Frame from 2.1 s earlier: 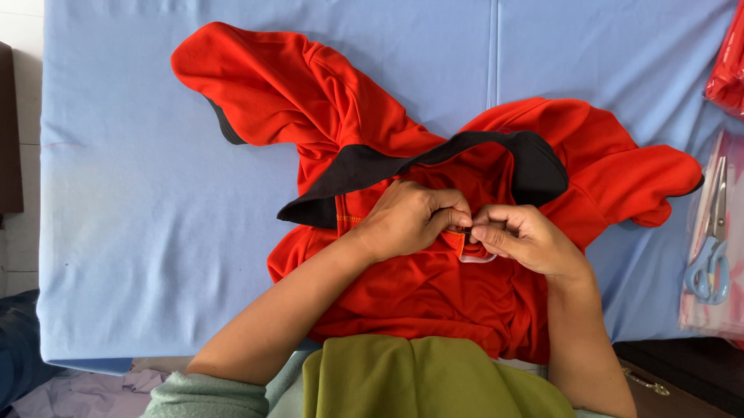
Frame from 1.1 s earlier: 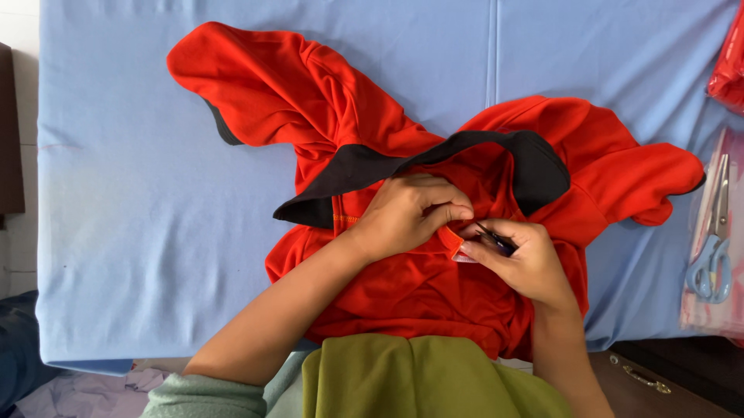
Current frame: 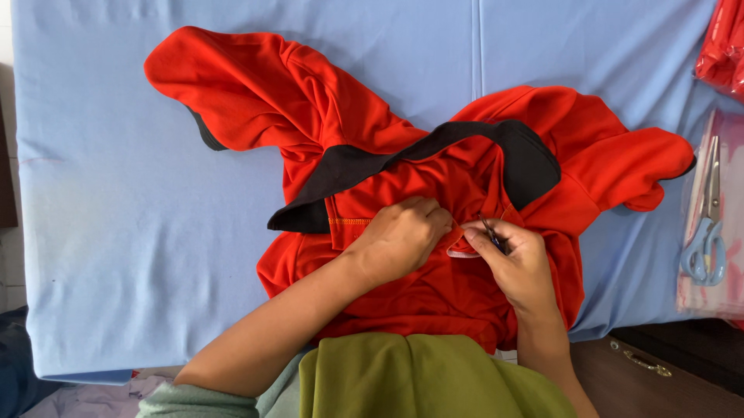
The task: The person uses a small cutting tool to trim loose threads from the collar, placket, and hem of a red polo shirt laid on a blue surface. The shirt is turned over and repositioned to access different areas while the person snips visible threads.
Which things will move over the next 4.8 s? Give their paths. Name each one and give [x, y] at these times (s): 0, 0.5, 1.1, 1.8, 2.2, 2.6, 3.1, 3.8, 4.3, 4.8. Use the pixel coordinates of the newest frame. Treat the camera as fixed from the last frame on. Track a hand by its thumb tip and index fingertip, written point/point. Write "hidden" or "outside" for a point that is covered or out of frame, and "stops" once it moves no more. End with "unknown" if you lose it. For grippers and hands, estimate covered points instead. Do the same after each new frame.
small black thread snips: [494, 237] [488, 257] [485, 267] [473, 259] [486, 257] [468, 250] [469, 250] [459, 235] [457, 226] [452, 223]
left hand: [448, 228]/[440, 231] [455, 239]/[452, 234] [443, 245]/[447, 245] [451, 243]/[446, 245] [438, 214]/[441, 219] [425, 213]/[432, 218] [449, 215]/[444, 217] [441, 209]/[436, 211] [440, 211]/[435, 214] [432, 215]/[430, 217]
right hand: [465, 231]/[462, 226] [467, 253]/[472, 244] [467, 272]/[480, 263] [468, 259]/[479, 251] [471, 258]/[480, 248] [453, 253]/[466, 241] [453, 250]/[465, 243] [449, 237]/[465, 229] [449, 229]/[462, 220] [450, 229]/[459, 221]

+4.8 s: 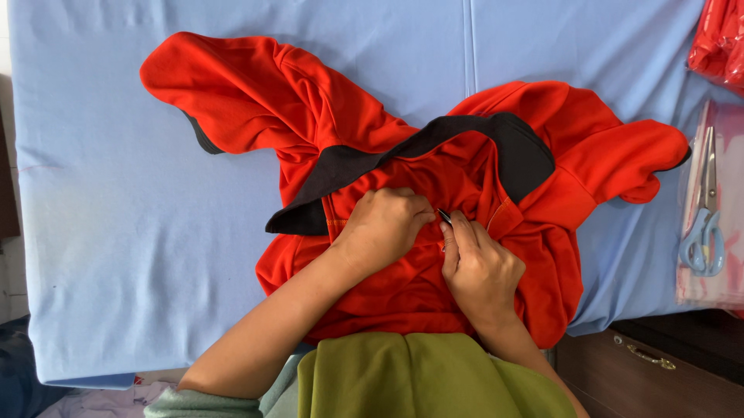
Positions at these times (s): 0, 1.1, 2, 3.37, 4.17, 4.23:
small black thread snips: [448, 219] [455, 229] [453, 231] [495, 227] [461, 242] [461, 241]
right hand: [446, 225]/[454, 217] [441, 233]/[460, 226] [438, 235]/[460, 228] [461, 230]/[457, 227] [434, 246]/[453, 231] [435, 244]/[452, 234]

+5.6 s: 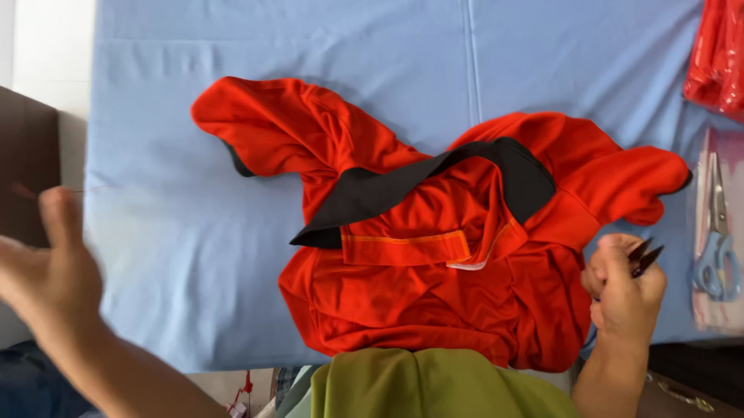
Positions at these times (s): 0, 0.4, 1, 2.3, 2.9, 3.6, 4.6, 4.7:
red polo shirt with black collar: [432, 265] [438, 261] [432, 217] [424, 209] [434, 205] [412, 203] [432, 205] [432, 204]
small black thread snips: [639, 260] [606, 241] [678, 95] [449, 101] [461, 113] [431, 131] [454, 133] [447, 124]
left hand: [25, 210]/[51, 172] [319, 231]/[318, 240] [365, 84]/[356, 31] [401, 249]/[400, 257] [416, 132]/[414, 125] [399, 128]/[399, 117] [421, 127]/[420, 129] [425, 127]/[423, 128]
right hand: [607, 236]/[599, 248] [558, 240]/[585, 241] [635, 88]/[646, 73] [414, 125]/[441, 127] [434, 130]/[435, 124] [420, 134]/[428, 120] [442, 129]/[451, 130] [441, 128]/[451, 127]

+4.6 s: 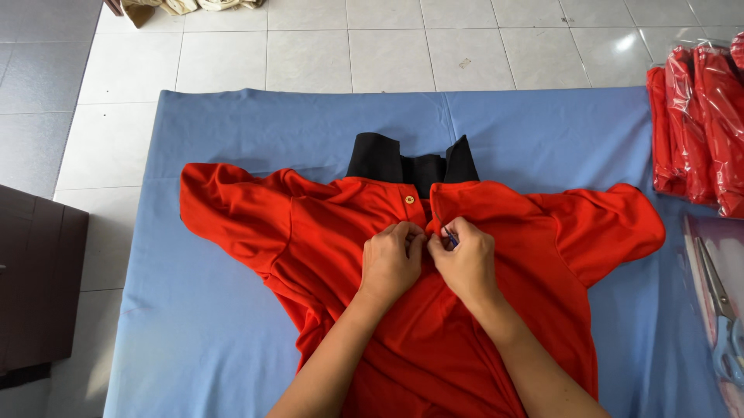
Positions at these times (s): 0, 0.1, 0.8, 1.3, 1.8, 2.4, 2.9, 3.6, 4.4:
small black thread snips: [449, 239] [441, 233] [440, 235] [447, 233] [451, 229] [445, 227] [463, 223] [444, 214] [440, 215]
left hand: [419, 237]/[418, 238] [422, 237]/[420, 238] [421, 237]/[422, 236] [415, 231]/[418, 230] [417, 227]/[415, 229] [409, 233]/[413, 231] [418, 239]/[420, 227] [413, 203]/[408, 195] [416, 211]/[415, 205]
right hand: [437, 236]/[445, 237] [437, 236]/[445, 235] [430, 239]/[438, 234] [430, 239]/[428, 239] [419, 238]/[425, 234] [414, 242]/[425, 236] [432, 226]/[434, 218] [439, 224]/[443, 222] [428, 214]/[431, 205]

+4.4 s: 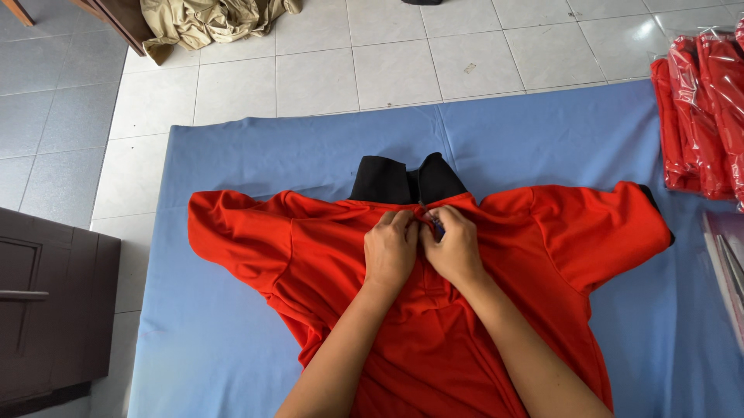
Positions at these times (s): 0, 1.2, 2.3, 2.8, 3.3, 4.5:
red polo shirt with black collar: [439, 311] [439, 313] [429, 314] [434, 310] [432, 310] [411, 323]
small black thread snips: [436, 228] [437, 228] [416, 246] [440, 221] [685, 212] [558, 186]
left hand: [411, 225]/[410, 219] [409, 226]/[413, 220] [402, 219]/[406, 216] [405, 216]/[404, 206] [422, 212]/[414, 201] [455, 260]/[460, 211]
right hand: [424, 227]/[427, 218] [419, 225]/[420, 220] [413, 229]/[411, 228] [422, 216]/[421, 216] [626, 221]/[671, 226] [536, 197]/[544, 207]

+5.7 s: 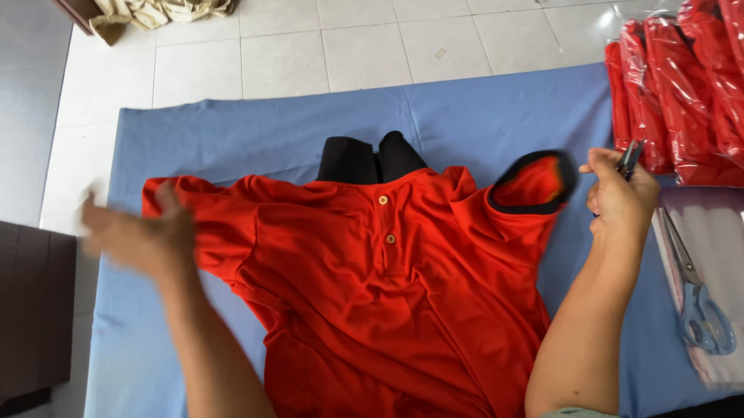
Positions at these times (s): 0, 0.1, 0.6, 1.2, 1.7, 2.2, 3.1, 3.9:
red polo shirt with black collar: [395, 296] [395, 296] [389, 295] [400, 296] [405, 298] [401, 301] [410, 296] [439, 259]
small black thread snips: [629, 161] [647, 167] [571, 149] [409, 221] [430, 244] [432, 253] [524, 257] [657, 158]
left hand: [172, 191]/[132, 211] [150, 218]/[84, 242] [179, 224]/[174, 218] [349, 255]/[341, 239] [359, 261]/[340, 269] [331, 262]/[341, 263] [291, 316]/[283, 331] [242, 202]/[238, 221]
right hand: [599, 152]/[600, 155] [612, 160]/[611, 154] [540, 144]/[540, 141] [394, 258]/[400, 234] [420, 284]/[415, 270] [422, 294]/[419, 284] [505, 270]/[522, 260] [623, 147]/[645, 157]

